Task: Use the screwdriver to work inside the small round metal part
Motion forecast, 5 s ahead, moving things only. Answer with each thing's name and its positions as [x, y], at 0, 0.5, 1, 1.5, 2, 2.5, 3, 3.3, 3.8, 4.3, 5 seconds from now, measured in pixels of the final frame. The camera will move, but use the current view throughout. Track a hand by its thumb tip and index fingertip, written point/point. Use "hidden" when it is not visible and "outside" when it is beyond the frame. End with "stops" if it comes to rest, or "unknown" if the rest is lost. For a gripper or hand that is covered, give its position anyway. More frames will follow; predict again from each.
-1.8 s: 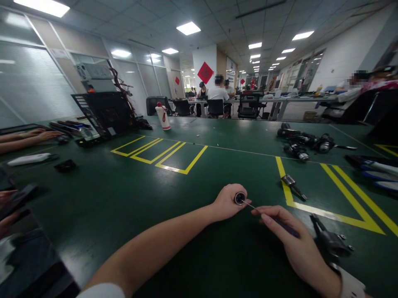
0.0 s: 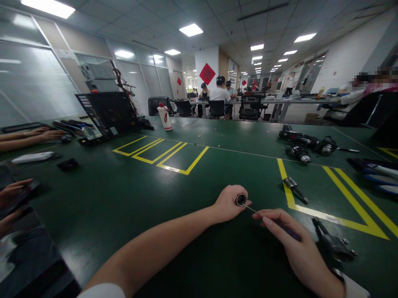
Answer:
round metal socket with shaft: [241, 199] [242, 202] [243, 204] [241, 201] [242, 202] [242, 203] [243, 204] [244, 207] [241, 200] [243, 204] [243, 203]
left hand: [252, 205]/[245, 203] [253, 207]/[246, 206] [252, 208]/[246, 207] [254, 208]/[246, 205] [252, 209]/[247, 206] [253, 211]/[248, 208] [252, 209]/[248, 206] [253, 214]/[249, 209] [255, 207]/[247, 204] stops

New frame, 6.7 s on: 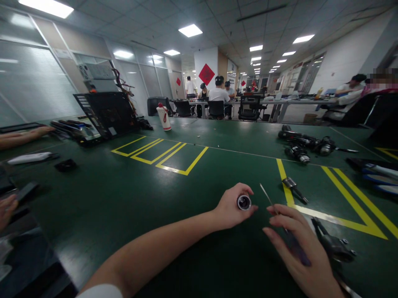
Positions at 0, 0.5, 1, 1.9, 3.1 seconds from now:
purple-handled screwdriver: [285, 226] [273, 235] [355, 174] [335, 181] [278, 210]
round metal socket with shaft: [244, 202] [257, 224] [328, 172] [329, 194] [334, 195]
slim round metal socket with shaft: [294, 188] [294, 188] [294, 188] [294, 188] [250, 215]
left hand: [258, 211]/[253, 195] [264, 241]/[272, 199] [250, 207]/[247, 178] [252, 211]/[253, 186] [260, 226]/[260, 214]
right hand: [270, 232]/[268, 222] [266, 238]/[256, 228] [329, 181]/[338, 175] [322, 177]/[322, 179] [265, 206]/[264, 203]

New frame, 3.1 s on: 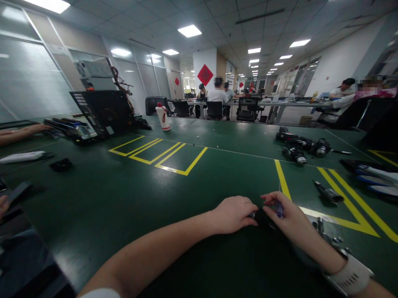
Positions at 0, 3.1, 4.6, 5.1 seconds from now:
purple-handled screwdriver: [279, 209] hidden [281, 221] [274, 211]
slim round metal socket with shaft: [252, 214] [240, 188] stops
left hand: [261, 226]/[261, 214] [238, 180]/[234, 182] [238, 186]/[236, 179] [242, 194]/[239, 181]

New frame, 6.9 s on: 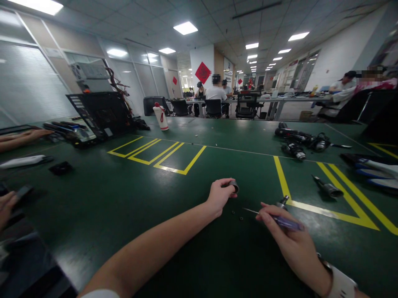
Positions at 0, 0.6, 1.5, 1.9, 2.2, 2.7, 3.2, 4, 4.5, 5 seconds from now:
purple-handled screwdriver: [274, 219] [268, 215] [269, 209] [265, 212] [264, 214] [267, 220] [261, 219] [270, 210] [257, 216] [271, 215]
right hand: [261, 214]/[257, 216] [257, 209]/[257, 223] [262, 209]/[254, 202] [256, 213]/[250, 203] [255, 215]/[249, 205] [257, 215]/[250, 215] [251, 216]/[246, 220] [264, 208]/[255, 207] [248, 213]/[243, 212] [254, 211]/[253, 222]

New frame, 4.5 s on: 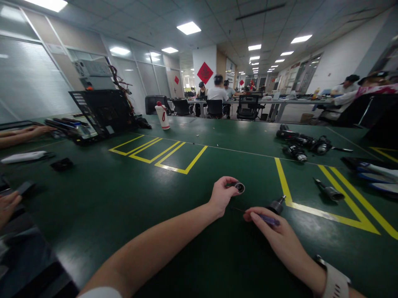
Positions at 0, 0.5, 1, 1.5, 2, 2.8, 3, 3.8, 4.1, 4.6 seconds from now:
purple-handled screwdriver: [259, 216] [274, 216] [268, 208] [271, 208] [266, 213] [264, 215] [263, 215] [262, 215] [267, 213] [274, 216]
left hand: [240, 191]/[238, 182] [239, 190]/[238, 182] [239, 189]/[239, 180] [244, 192]/[244, 184] [242, 191]/[243, 186] [243, 195]/[243, 187] [243, 195]/[244, 188] [243, 194]/[243, 188] [240, 190]/[239, 181] [244, 198]/[241, 187]
right hand: [250, 213]/[245, 213] [256, 212]/[255, 223] [270, 201]/[262, 201] [262, 205]/[255, 197] [257, 212]/[250, 204] [256, 215]/[250, 206] [256, 216]/[250, 206] [256, 218]/[249, 206] [259, 215]/[253, 207] [267, 215]/[258, 209]

